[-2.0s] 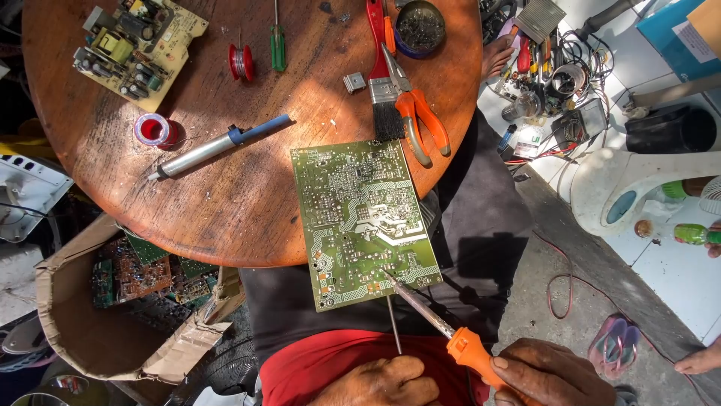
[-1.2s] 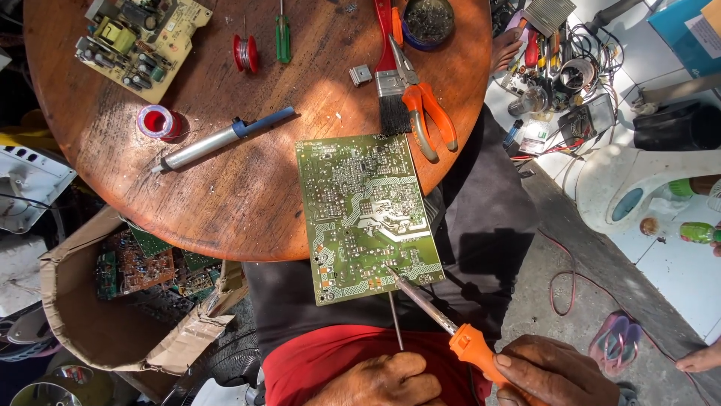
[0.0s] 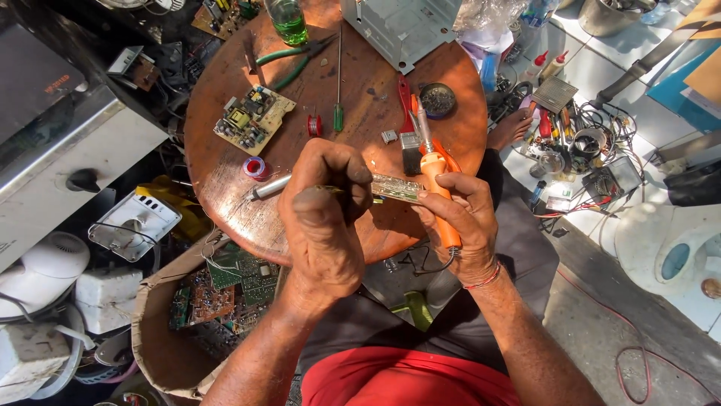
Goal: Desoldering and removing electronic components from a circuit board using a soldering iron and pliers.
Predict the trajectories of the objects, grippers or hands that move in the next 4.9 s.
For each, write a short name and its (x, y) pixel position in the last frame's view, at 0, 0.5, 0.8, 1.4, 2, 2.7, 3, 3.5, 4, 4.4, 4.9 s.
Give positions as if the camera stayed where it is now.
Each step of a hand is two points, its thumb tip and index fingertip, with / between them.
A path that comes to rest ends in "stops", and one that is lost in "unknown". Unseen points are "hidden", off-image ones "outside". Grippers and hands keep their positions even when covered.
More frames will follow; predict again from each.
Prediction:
orange soldering iron: (436, 180) (446, 168) (447, 168) (445, 174) (458, 197) (464, 282) (446, 279) (441, 279) (439, 277) (439, 277) (442, 269)
green circuit board: (392, 188) (364, 175) (367, 174) (375, 175) (359, 178) (359, 197) (359, 201) stops
slim metal pliers: (329, 192) (308, 268) (332, 254) (353, 246) (320, 260) (358, 261) (361, 270) stops
left hand: (303, 208)/(364, 186) (271, 325)/(347, 249) (304, 289)/(366, 242) (351, 238)/(382, 232) (290, 300)/(350, 249) (381, 315)/(365, 336) (393, 318)/(356, 342) (390, 324)/(367, 345) (392, 324)/(371, 347) (393, 324)/(367, 345) (394, 323)/(362, 345)
right hand: (422, 206)/(423, 196) (425, 190)/(427, 182) (424, 195)/(429, 186) (422, 205)/(427, 195) (439, 243)/(447, 220) (469, 307)/(482, 281) (446, 298)/(461, 275) (441, 291)/(456, 274) (438, 291)/(453, 272) (437, 291)/(453, 271) (440, 268)/(456, 261)

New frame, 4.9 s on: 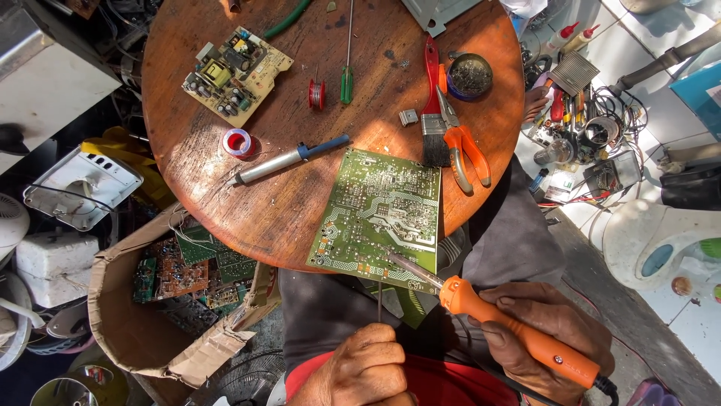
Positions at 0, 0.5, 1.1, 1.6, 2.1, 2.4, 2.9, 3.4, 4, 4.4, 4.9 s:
orange soldering iron: (487, 315) (488, 316) (488, 312) (489, 312) (500, 295) (501, 290) (501, 291) (498, 291) (501, 280) stops
right hand: (485, 314)/(504, 305) (491, 321)/(508, 303) (492, 319)/(511, 304) (496, 315)/(501, 305) (512, 302)/(508, 293) (520, 290)/(523, 280) (519, 292)/(522, 282) (518, 291)/(520, 284) (523, 280)/(526, 272) (527, 270)/(522, 273) (525, 272)/(526, 272)

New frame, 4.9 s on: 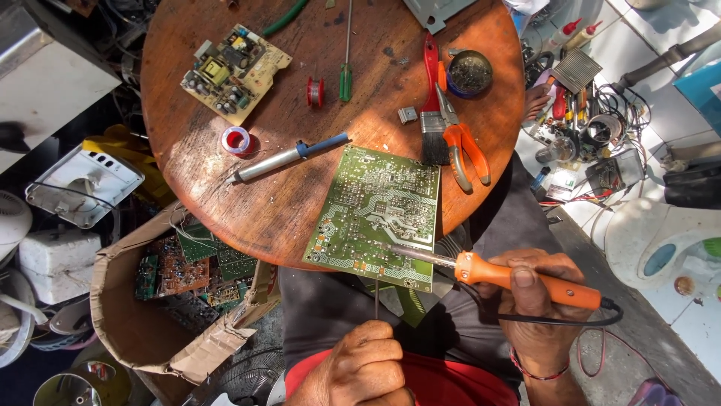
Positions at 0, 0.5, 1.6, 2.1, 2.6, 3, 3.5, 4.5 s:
orange soldering iron: (493, 274) (494, 292) (497, 297) (495, 301) (506, 297) (506, 298) (505, 302) (494, 321)
right hand: (518, 271)/(519, 271) (522, 291)/(518, 282) (523, 296)/(503, 291) (521, 306)/(524, 296) (529, 302)/(534, 291) (527, 301)/(531, 292) (528, 307)/(536, 300) (509, 333)/(522, 319)

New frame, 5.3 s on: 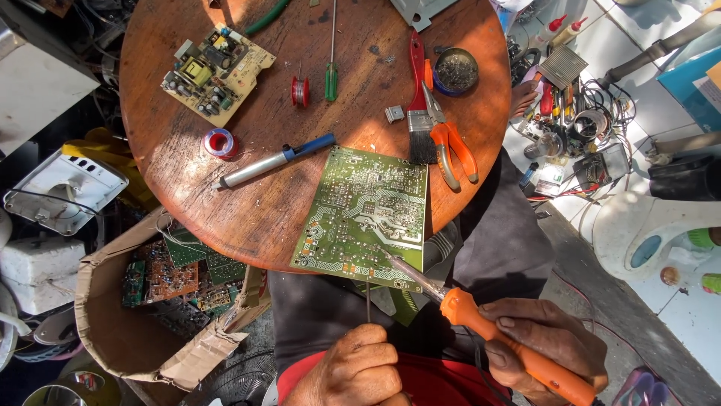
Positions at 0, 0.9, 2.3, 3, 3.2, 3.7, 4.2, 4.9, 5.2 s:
orange soldering iron: (480, 323) (476, 325) (495, 299) (476, 301) (477, 302) (501, 282) (453, 192) (454, 185) (464, 175)
green circuit board: (364, 214) (363, 215) (362, 213) (362, 214) (360, 212) (362, 213) (418, 206) (385, 178) (392, 173)
slim metal pliers: (368, 306) (368, 307) (366, 305) (366, 305) (365, 305) (362, 296) (350, 239) (302, 318) (345, 326)
left hand: (416, 370)/(369, 396) (416, 367)/(368, 401) (406, 365)/(368, 396) (407, 374)/(375, 403) (413, 368)/(367, 398) (407, 374)/(379, 394) (322, 340)/(400, 223) outside/(363, 276) outside/(393, 286)
right hand: (498, 320)/(505, 319) (488, 336)/(505, 321) (515, 299)/(522, 292) (485, 306)/(499, 294) (486, 309)/(500, 294) (503, 311)/(517, 293) (429, 222)/(430, 203) (429, 201)/(431, 191) (440, 195)/(437, 189)

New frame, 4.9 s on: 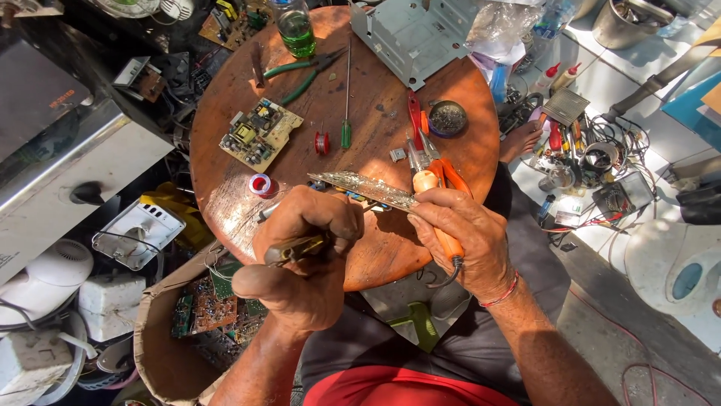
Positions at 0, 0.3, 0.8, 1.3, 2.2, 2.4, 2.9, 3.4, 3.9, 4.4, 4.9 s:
orange soldering iron: (431, 201) (440, 193) (442, 191) (445, 193) (446, 191) (445, 188) (448, 191) (450, 195) (493, 249) (484, 307) (471, 299)
green circuit board: (366, 188) (372, 186) (372, 188) (375, 189) (376, 189) (372, 188) (380, 190) (383, 199) (372, 202) (371, 203) (363, 203)
slim metal pliers: (302, 246) (328, 261) (321, 271) (304, 250) (319, 225) (320, 240) (333, 262) (328, 253) (311, 263) (328, 308) (351, 251)
left hand: (248, 283)/(344, 241) (278, 298)/(368, 254) (272, 303)/(359, 261) (258, 276)/(343, 247) (272, 251)/(361, 210) (261, 273)/(359, 230) (269, 287)/(364, 250) (277, 285)/(368, 245) (274, 295)/(344, 261) (322, 322)/(357, 305) (349, 296)/(354, 310)
right hand: (414, 214)/(414, 206) (423, 209)/(420, 205) (422, 215)/(419, 210) (424, 220)/(423, 218) (420, 220)/(425, 213) (426, 212)/(424, 211) (426, 219)/(423, 219) (429, 227)/(424, 228) (480, 294)/(483, 271) (482, 334)/(493, 319) (501, 326)/(494, 298)

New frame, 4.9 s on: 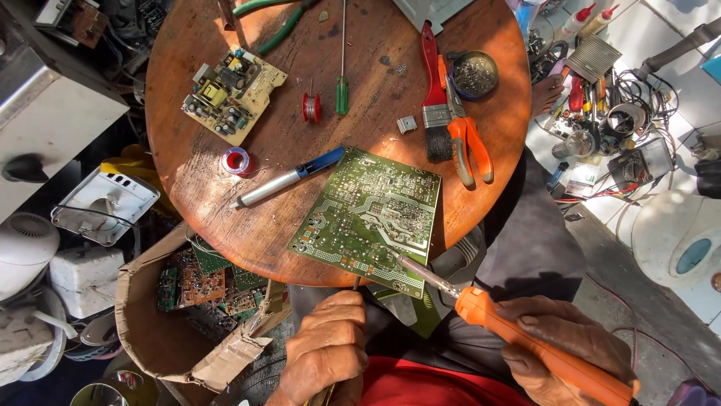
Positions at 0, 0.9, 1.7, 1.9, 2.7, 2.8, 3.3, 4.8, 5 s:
orange soldering iron: (499, 323) (497, 321) (498, 320) (499, 318) (497, 322) (495, 322) (511, 328) (502, 345) (502, 345)
green circuit board: (371, 218) hidden hidden (360, 216) (362, 219) (361, 220) (361, 221) (386, 232) (386, 232)
slim metal pliers: (356, 286) hidden hidden (349, 283) (350, 287) (349, 288) (348, 289) (401, 315) (401, 315)
right hand: (538, 361)/(528, 323) (522, 345)/(532, 319) (512, 336)/(532, 313) (516, 335)/(533, 312) (508, 342)/(524, 322) (500, 346)/(521, 322) (518, 356)/(546, 337) (515, 360)/(518, 346) (515, 355)/(518, 344)

